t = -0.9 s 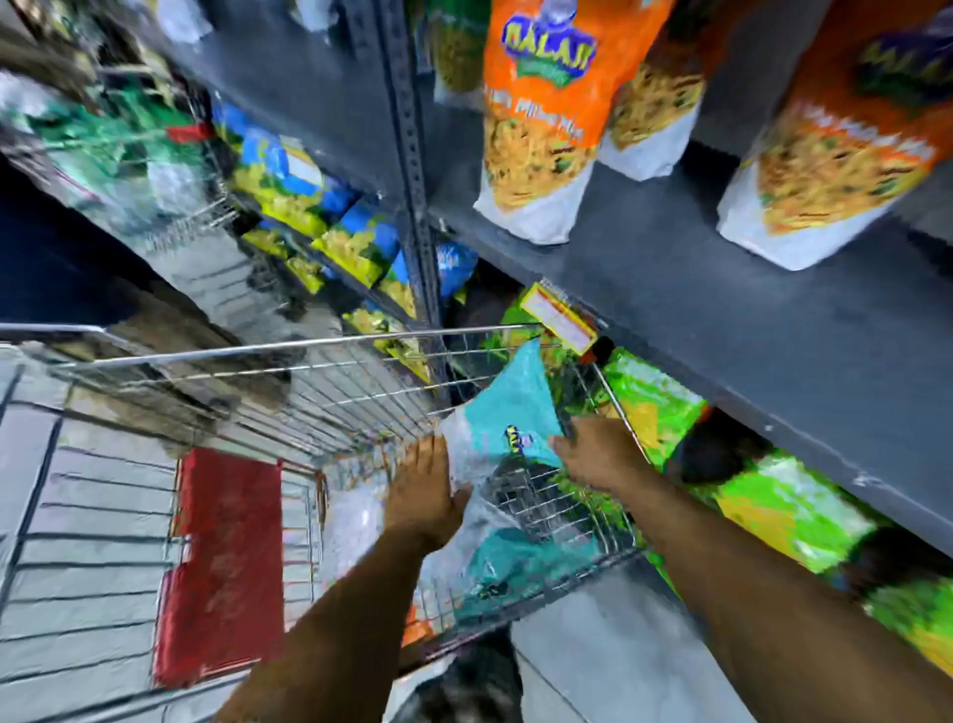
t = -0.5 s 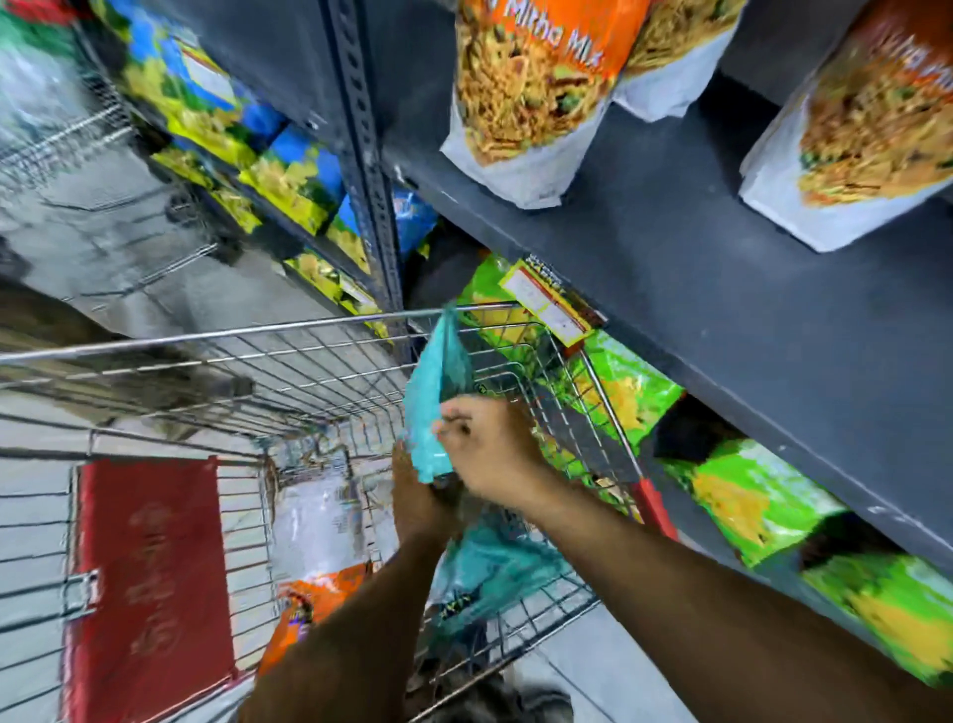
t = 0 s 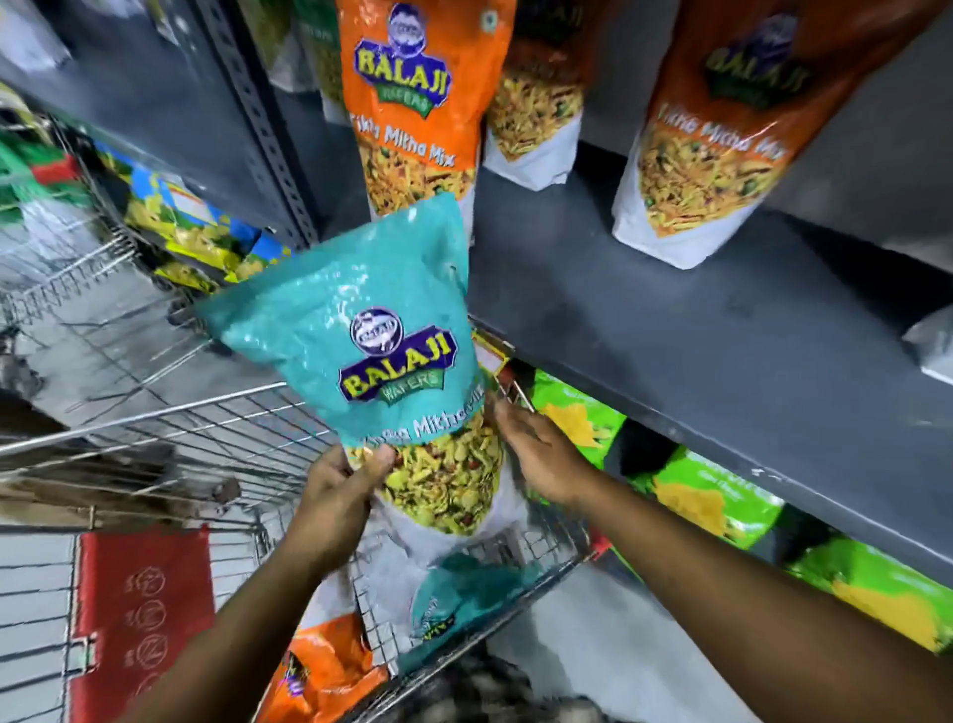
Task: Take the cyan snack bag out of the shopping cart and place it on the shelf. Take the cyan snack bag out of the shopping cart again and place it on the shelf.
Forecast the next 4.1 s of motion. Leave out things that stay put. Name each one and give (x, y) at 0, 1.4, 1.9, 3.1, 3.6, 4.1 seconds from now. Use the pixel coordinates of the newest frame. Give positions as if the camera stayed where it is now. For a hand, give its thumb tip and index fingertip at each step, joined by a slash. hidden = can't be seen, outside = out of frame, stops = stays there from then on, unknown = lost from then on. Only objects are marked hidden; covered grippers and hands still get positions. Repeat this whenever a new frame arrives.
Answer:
cyan Balaji snack bag: (405, 388) outside stops
cyan Balaji snack bag: (444, 601) (444, 601) (444, 601) (380, 464) (626, 315) outside
left hand: (400, 450)/(409, 459) outside (392, 536)/(358, 497) (365, 552)/(386, 508) (545, 421)/(584, 386) outside
right hand: (500, 404)/(483, 392) outside (681, 559)/(669, 524) (441, 408)/(445, 384) (703, 326)/(672, 323) outside

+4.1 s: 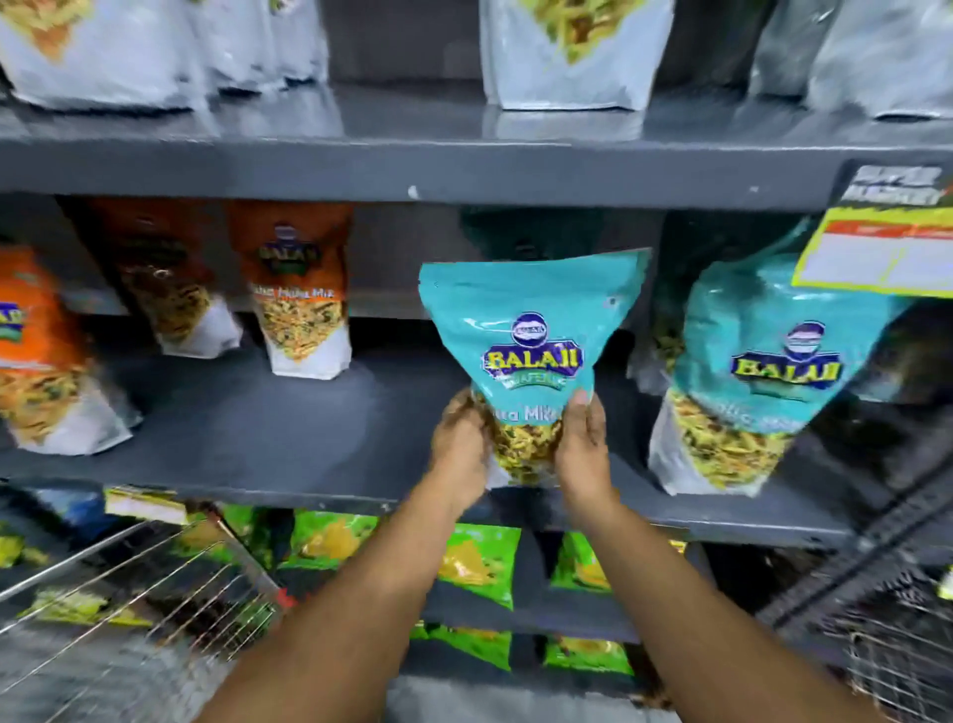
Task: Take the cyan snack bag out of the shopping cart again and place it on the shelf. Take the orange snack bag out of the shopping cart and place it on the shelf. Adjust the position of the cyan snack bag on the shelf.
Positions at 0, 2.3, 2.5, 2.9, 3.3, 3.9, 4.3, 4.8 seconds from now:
cyan Balaji snack bag: (529, 368) hidden hidden (431, 445) (431, 445) (431, 445) (431, 445) (567, 373)
orange Balaji snack bag: hidden hidden (16, 488) (174, 348) (165, 360) (209, 343) (192, 358) (192, 358)

